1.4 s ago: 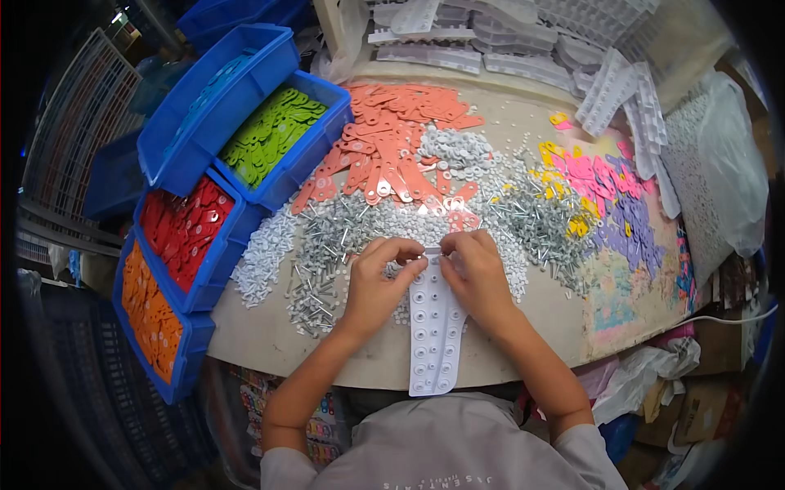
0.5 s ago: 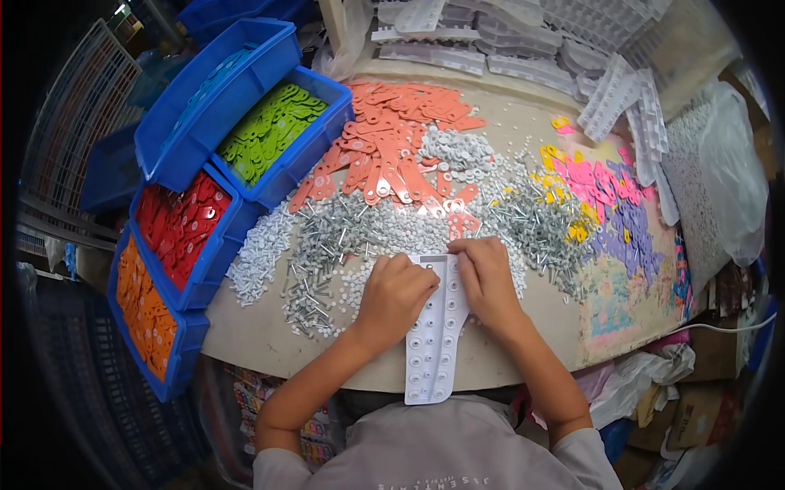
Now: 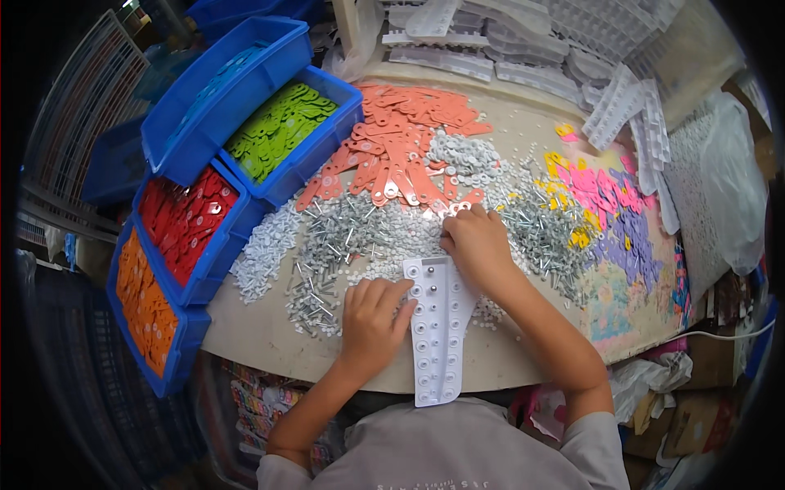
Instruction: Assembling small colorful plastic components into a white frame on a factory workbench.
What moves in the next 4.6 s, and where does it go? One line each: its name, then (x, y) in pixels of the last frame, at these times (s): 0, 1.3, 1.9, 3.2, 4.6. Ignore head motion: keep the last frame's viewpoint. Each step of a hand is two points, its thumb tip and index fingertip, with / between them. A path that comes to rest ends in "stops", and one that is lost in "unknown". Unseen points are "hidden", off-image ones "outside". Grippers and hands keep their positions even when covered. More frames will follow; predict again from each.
left hand: (412, 304)/(411, 288) (373, 258)/(368, 255) (345, 270)/(348, 262) (438, 330)/(436, 326) (395, 333)/(403, 322)
right hand: (447, 240)/(452, 237) (501, 263)/(503, 255) (444, 316)/(445, 310) (493, 245)/(496, 238) (448, 349)/(450, 345)

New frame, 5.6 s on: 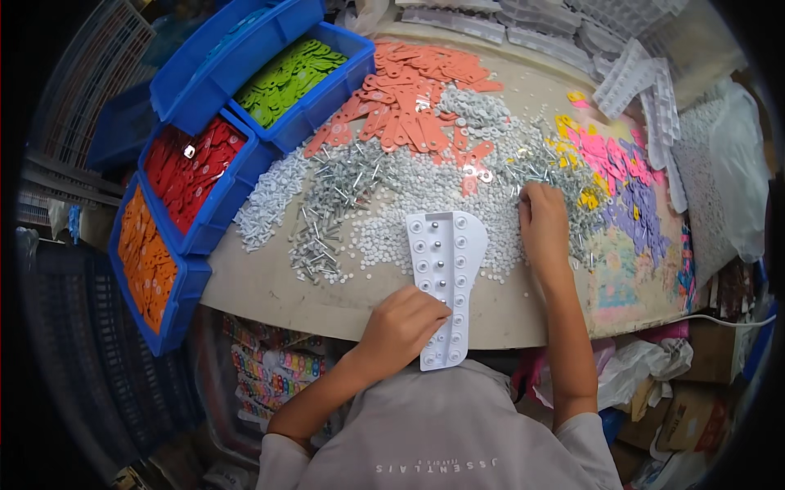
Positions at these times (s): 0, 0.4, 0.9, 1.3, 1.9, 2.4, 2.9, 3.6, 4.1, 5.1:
white plastic frame with holes: (444, 289) (448, 289) (447, 289) (444, 290) (444, 290) (445, 288) (443, 287) (443, 288) (447, 275) (451, 274)
left hand: (440, 321)/(443, 312) (450, 335)/(459, 319) (441, 349)/(456, 321) (396, 302)/(404, 277) (365, 242)/(369, 236) (432, 349)/(437, 340) (435, 360)/(443, 352) (438, 371)/(441, 354) (433, 326)/(414, 280) (466, 136)/(466, 133)
right hand: (529, 202)/(527, 194) (538, 218)/(534, 200) (522, 285)/(524, 278) (504, 304)/(505, 298) (451, 343)/(451, 336) (465, 341)/(460, 328) (464, 339)/(458, 327) (464, 338)/(457, 328) (471, 316)/(465, 307) (485, 140)/(486, 134)

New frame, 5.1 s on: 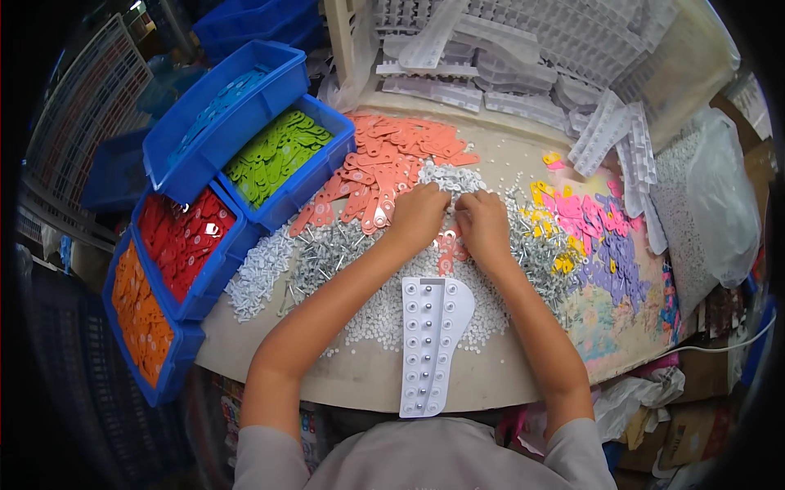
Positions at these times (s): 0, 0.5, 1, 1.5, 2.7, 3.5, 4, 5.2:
left hand: (441, 209)/(441, 207) (422, 221)/(421, 215) (412, 289)/(411, 282) (419, 283)/(411, 278) (406, 289)/(406, 281) (410, 307)/(405, 301) (409, 201)/(402, 197) (398, 255)/(397, 248)
right hand: (460, 213)/(461, 208) (489, 240)/(490, 238) (454, 288)/(456, 280) (451, 289)/(454, 286) (493, 208)/(497, 205) (450, 305)/(452, 300) (448, 308)/(450, 303) (419, 214)/(422, 207)

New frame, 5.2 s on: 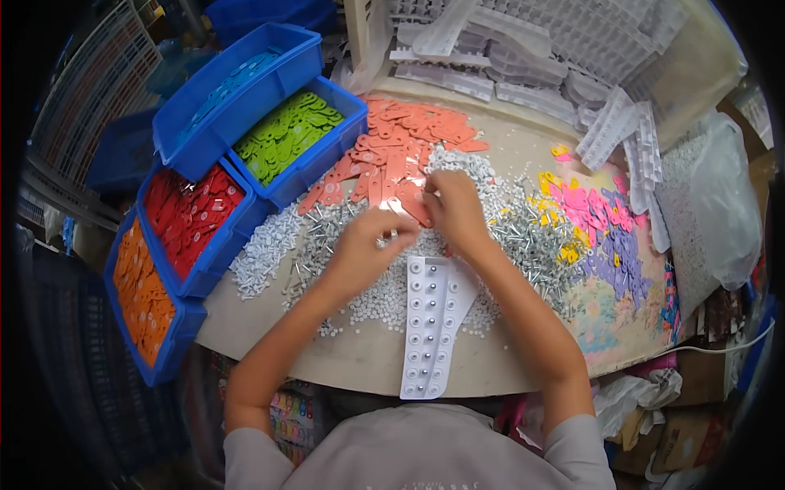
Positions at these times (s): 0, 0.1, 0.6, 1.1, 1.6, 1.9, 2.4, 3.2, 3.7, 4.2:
left hand: (406, 236)/(405, 230) (412, 279)/(412, 272) (419, 306)/(416, 301) (419, 225)/(415, 220) (425, 172)/(422, 168) (428, 173)/(425, 168) (422, 208)/(421, 206) (413, 325)/(412, 318) (419, 233)/(419, 225) (428, 195)/(425, 190)
right hand: (427, 198)/(430, 191) (438, 224)/(441, 215) (454, 306)/(453, 300) (452, 310)/(455, 305) (488, 224)/(489, 220) (469, 191)/(475, 189) (476, 211)/(481, 206) (450, 323)/(452, 317) (452, 329)/(448, 317) (488, 276)/(490, 270)

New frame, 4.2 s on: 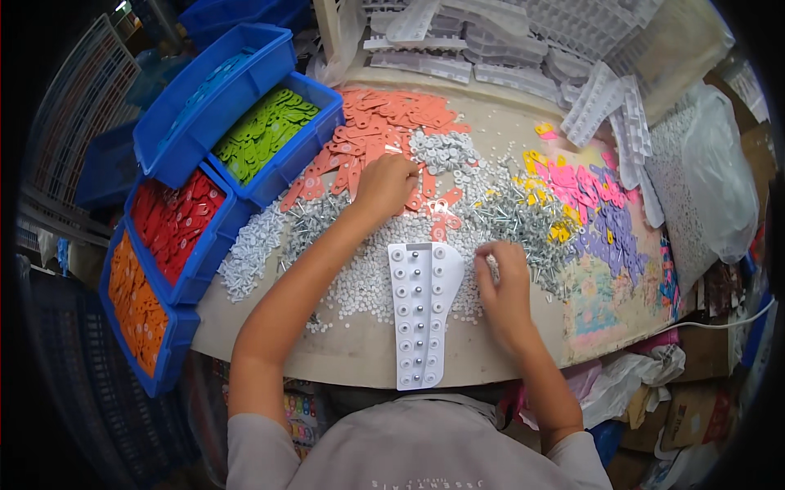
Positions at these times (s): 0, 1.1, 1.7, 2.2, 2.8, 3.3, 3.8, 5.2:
left hand: (414, 182)/(411, 177) (407, 330)/(404, 324) (406, 334)/(397, 331) (437, 177)/(436, 172) (461, 184)/(456, 179) (416, 302)/(419, 292) (408, 348)/(408, 343) (398, 343)/(399, 338)
right hand: (479, 260)/(480, 254) (448, 326)/(448, 320) (436, 330)/(439, 323) (479, 201)/(479, 197) (469, 179)/(467, 177) (473, 295)/(472, 286) (440, 346)/(440, 339) (466, 179)/(468, 176)

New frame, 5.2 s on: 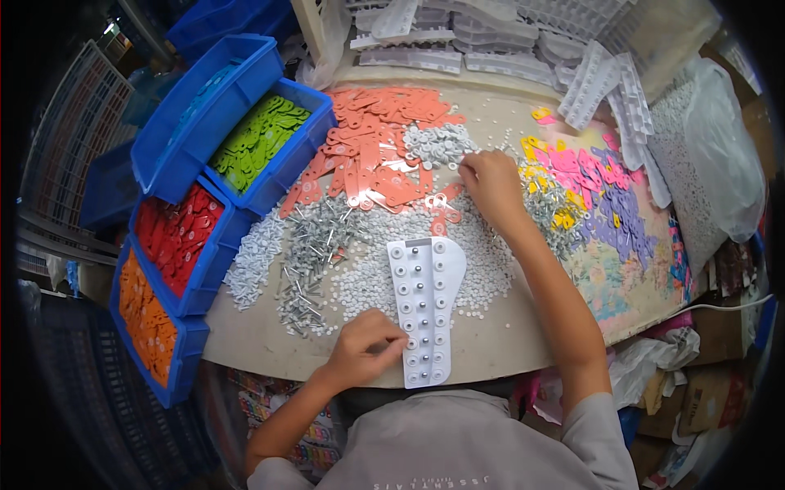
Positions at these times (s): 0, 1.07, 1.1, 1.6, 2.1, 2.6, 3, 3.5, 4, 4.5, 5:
left hand: (403, 342)/(404, 337) (431, 170)/(436, 163) (432, 171)/(438, 164) (426, 295)/(428, 284) (416, 362)/(414, 356) (412, 360)/(410, 355) (400, 194)/(403, 182) (427, 161)/(428, 154) (434, 161)/(433, 160) (433, 286)/(431, 278) (419, 376)/(419, 369)
right hand: (462, 171)/(464, 168) (485, 285)/(485, 284) (486, 292)/(485, 290) (452, 356)/(448, 352) (444, 357)/(443, 351) (452, 346)/(454, 339) (451, 179)/(448, 171) (441, 166)/(440, 160) (482, 259)/(484, 254) (450, 369)/(450, 366) (446, 369)/(448, 365)

